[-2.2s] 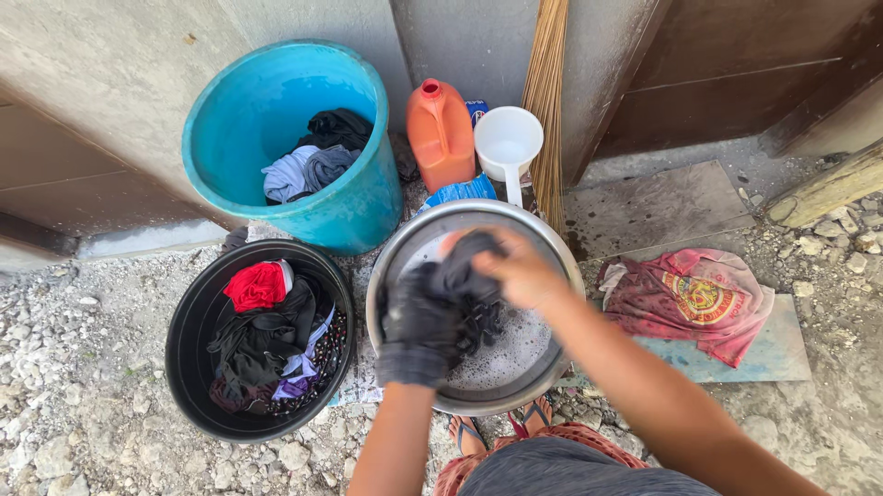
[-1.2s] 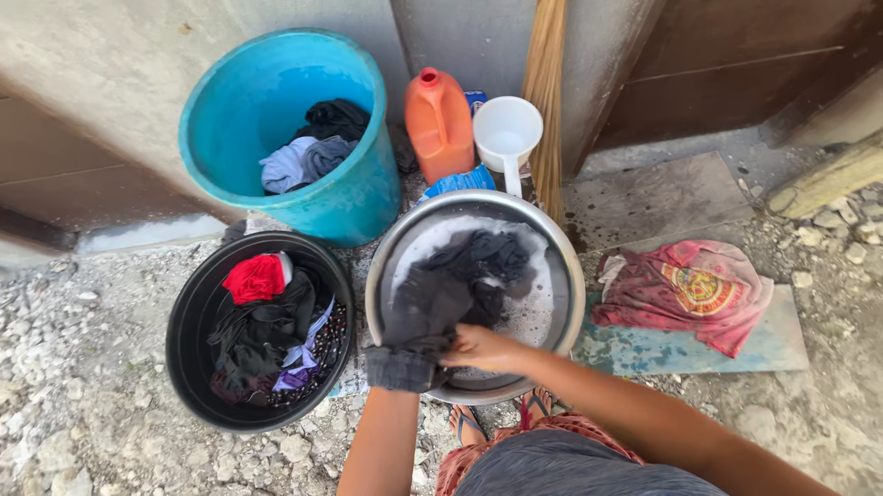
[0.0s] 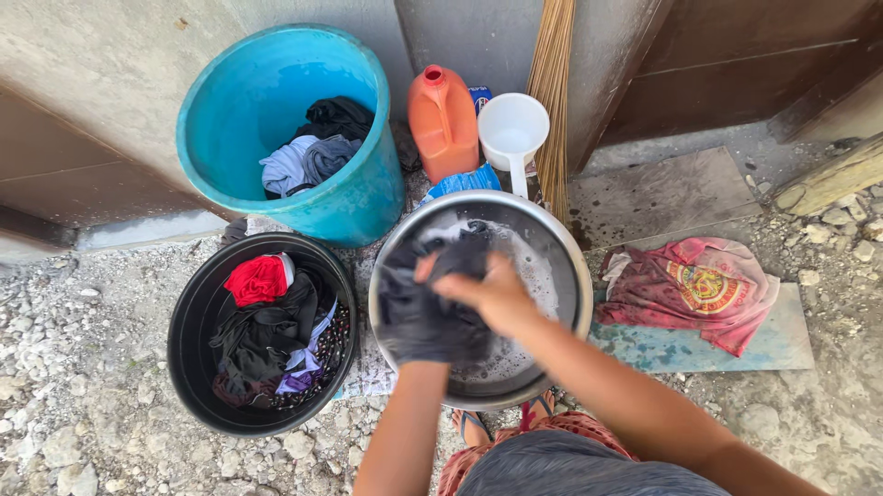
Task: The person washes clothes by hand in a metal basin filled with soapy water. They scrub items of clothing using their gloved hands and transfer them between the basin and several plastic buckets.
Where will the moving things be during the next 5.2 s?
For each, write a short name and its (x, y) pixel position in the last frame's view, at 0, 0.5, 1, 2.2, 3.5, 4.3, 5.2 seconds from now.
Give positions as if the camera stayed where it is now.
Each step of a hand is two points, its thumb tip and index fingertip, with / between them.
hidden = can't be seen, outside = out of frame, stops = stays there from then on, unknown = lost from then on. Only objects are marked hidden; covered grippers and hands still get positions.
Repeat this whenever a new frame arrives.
dark gray garment: (433, 303) (463, 296) (442, 281) (432, 307) (427, 301) (463, 295) (413, 295)
left hand: (430, 260)/(449, 245) (466, 267)/(482, 258) (420, 247)/(440, 234) (424, 260)/(434, 243) (402, 258)/(412, 240) (471, 262)/(476, 248) (368, 256)/(374, 234)
right hand: (438, 295)/(433, 276) (444, 304)/(448, 301) (448, 320)/(440, 279) (435, 291)/(431, 267) (485, 278)/(480, 261) (436, 307)/(459, 311) (480, 293)/(482, 270)

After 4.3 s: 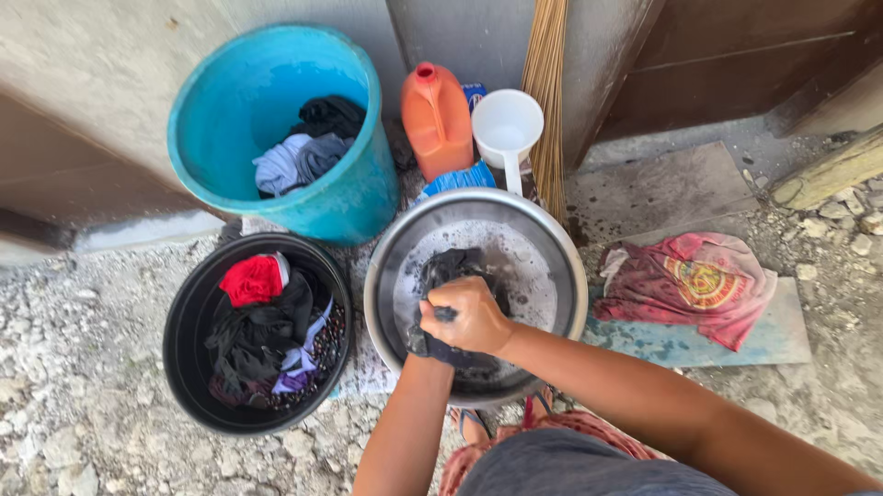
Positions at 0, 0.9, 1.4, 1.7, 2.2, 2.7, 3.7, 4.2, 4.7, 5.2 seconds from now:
dark gray garment: (455, 296) (405, 296) (456, 304) (458, 302) (444, 286) (460, 302) (461, 308) (450, 324) (433, 321) (414, 316)
left hand: (464, 263)/(469, 249) (358, 258)/(364, 236) (464, 261)/(464, 245) (460, 265)/(467, 253) (428, 254)/(439, 243) (480, 288)/(490, 279) (455, 264)/(464, 254) (450, 266)/(466, 258) (430, 272)/(450, 268) (359, 272)/(382, 261)
right hand: (426, 309)/(450, 313) (473, 294)/(475, 270) (455, 234)/(461, 256) (461, 245)/(479, 256) (476, 303)/(471, 282) (403, 318)/(390, 305) (416, 308)/(426, 302) (461, 238)/(482, 245) (462, 299)/(464, 277) (511, 261)/(498, 243)

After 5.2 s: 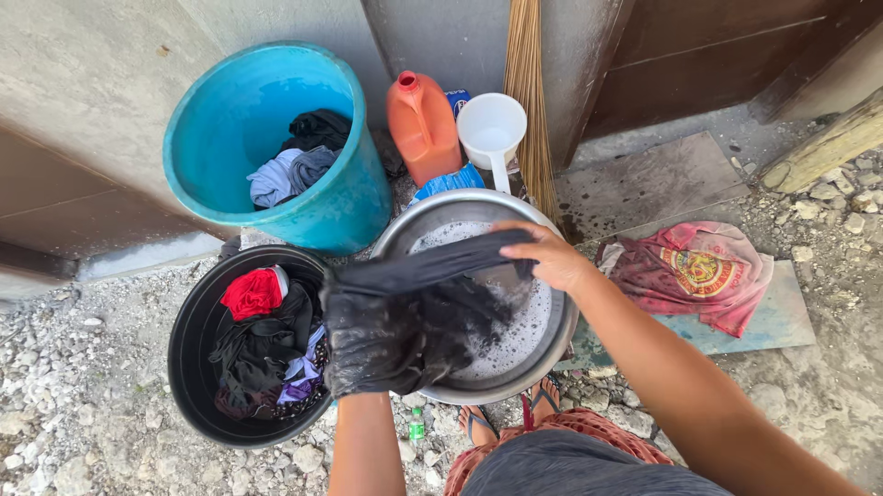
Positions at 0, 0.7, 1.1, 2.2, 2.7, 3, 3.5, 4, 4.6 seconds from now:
dark gray garment: (411, 314) (454, 319) (428, 307) (457, 313) (444, 301) (437, 303) (429, 305) (447, 327) (449, 298)
left hand: (356, 276)/(378, 264) (444, 274)/(463, 270) (399, 271)/(423, 268) (447, 265)/(468, 263) (400, 264)/(428, 265) (396, 261)/(426, 260) (392, 273)/(416, 264) (436, 262)/(458, 259) (412, 258)/(440, 258)
right hand: (501, 255)/(489, 239) (414, 317)/(427, 317) (485, 256)/(493, 234) (447, 255)/(457, 249) (515, 289)/(518, 278) (467, 272)/(453, 255) (434, 263)/(423, 249) (422, 290)/(440, 288) (451, 361)/(457, 335)

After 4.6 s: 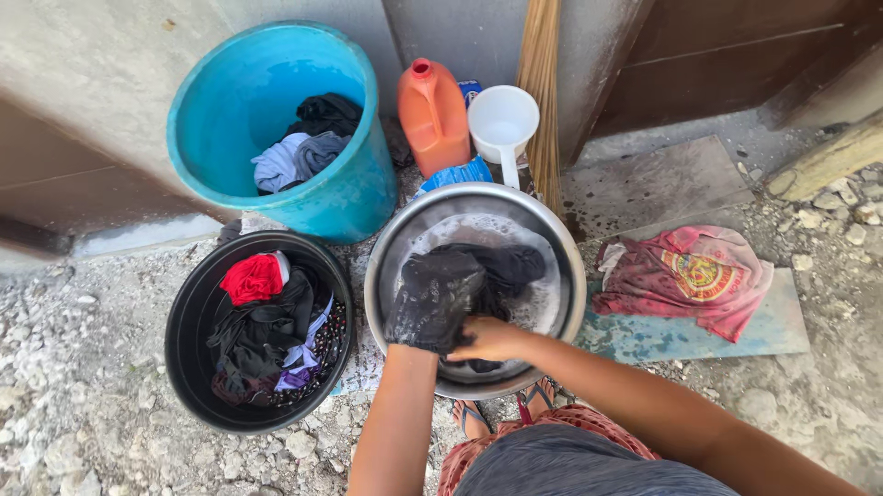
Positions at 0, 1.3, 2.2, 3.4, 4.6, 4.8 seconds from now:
dark gray garment: (453, 292) (415, 295) (432, 297) (460, 310) (393, 296) (433, 309)
left hand: (417, 250)/(445, 251) (360, 246)/(389, 238) (406, 252)/(433, 254) (435, 258)/(462, 257) (321, 266)/(352, 255) (406, 264)/(432, 258)
right hand: (453, 356)/(459, 329) (465, 272)/(453, 245) (461, 199)/(477, 204) (433, 268)/(432, 269) (470, 271)/(458, 244) (435, 275)/(426, 265)

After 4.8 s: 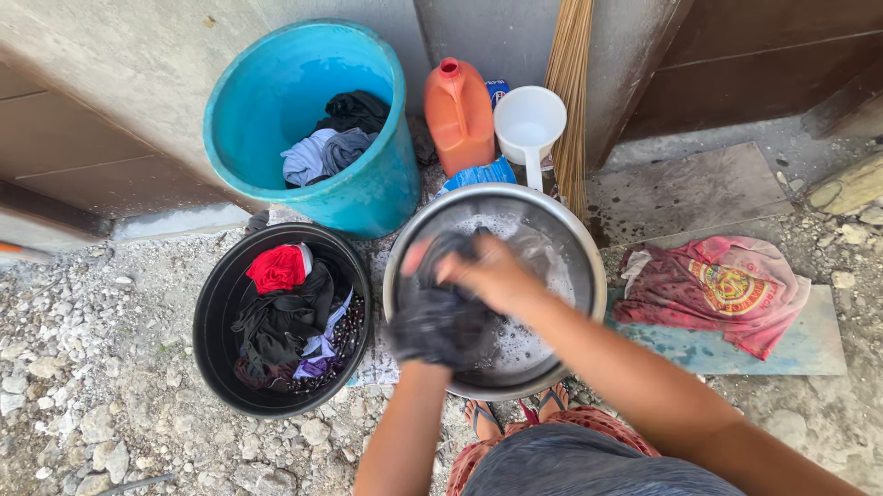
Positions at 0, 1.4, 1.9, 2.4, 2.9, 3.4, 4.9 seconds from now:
dark gray garment: (441, 303) (467, 266) (461, 256) (483, 278) (419, 281) (459, 301) (464, 279)
left hand: (417, 258)/(443, 253) (452, 190)/(475, 190) (432, 188)/(457, 188) (455, 240)/(479, 239) (389, 230)/(417, 224) (454, 250)/(478, 245) (447, 251)/(470, 242)
right hand: (444, 270)/(435, 259) (503, 356)/(477, 341) (460, 305)/(458, 301) (453, 324)/(439, 309) (480, 274)/(470, 250) (443, 280)/(444, 265) (432, 288)/(432, 267)

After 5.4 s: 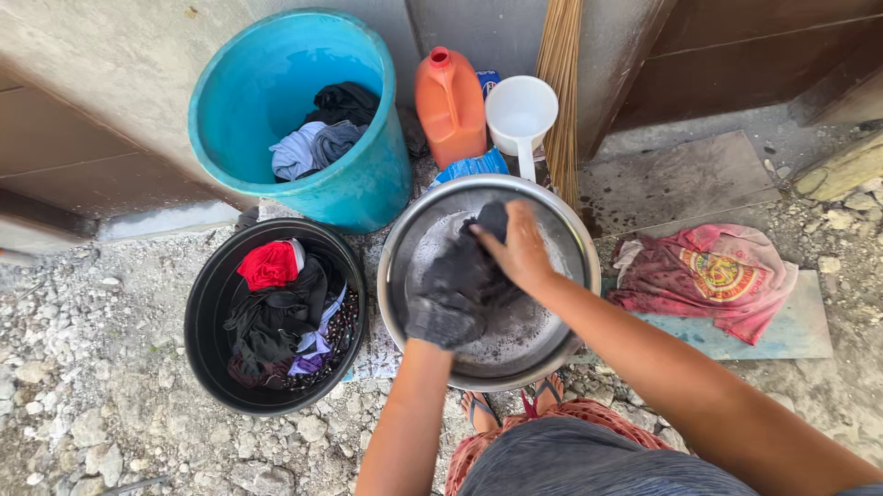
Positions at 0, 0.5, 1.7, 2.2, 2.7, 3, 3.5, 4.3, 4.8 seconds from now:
dark gray garment: (458, 282) (458, 273) (452, 285) (461, 286) (441, 298) (427, 289) (463, 287) (444, 281) (467, 281)
left hand: (441, 241)/(464, 234) (432, 243)/(455, 235) (449, 250)/(469, 239) (457, 250)/(478, 240) (431, 247)/(451, 234) (386, 245)/(405, 229) (448, 261)/(466, 248) (439, 250)/(458, 238) (463, 332)/(461, 324)
right hand: (477, 234)/(498, 213) (456, 309)/(441, 287) (431, 325)/(424, 291) (448, 299)/(452, 278) (462, 287)/(454, 252) (495, 269)/(496, 260) (422, 303)/(427, 308) (456, 348)/(465, 307) (507, 225)/(512, 211)

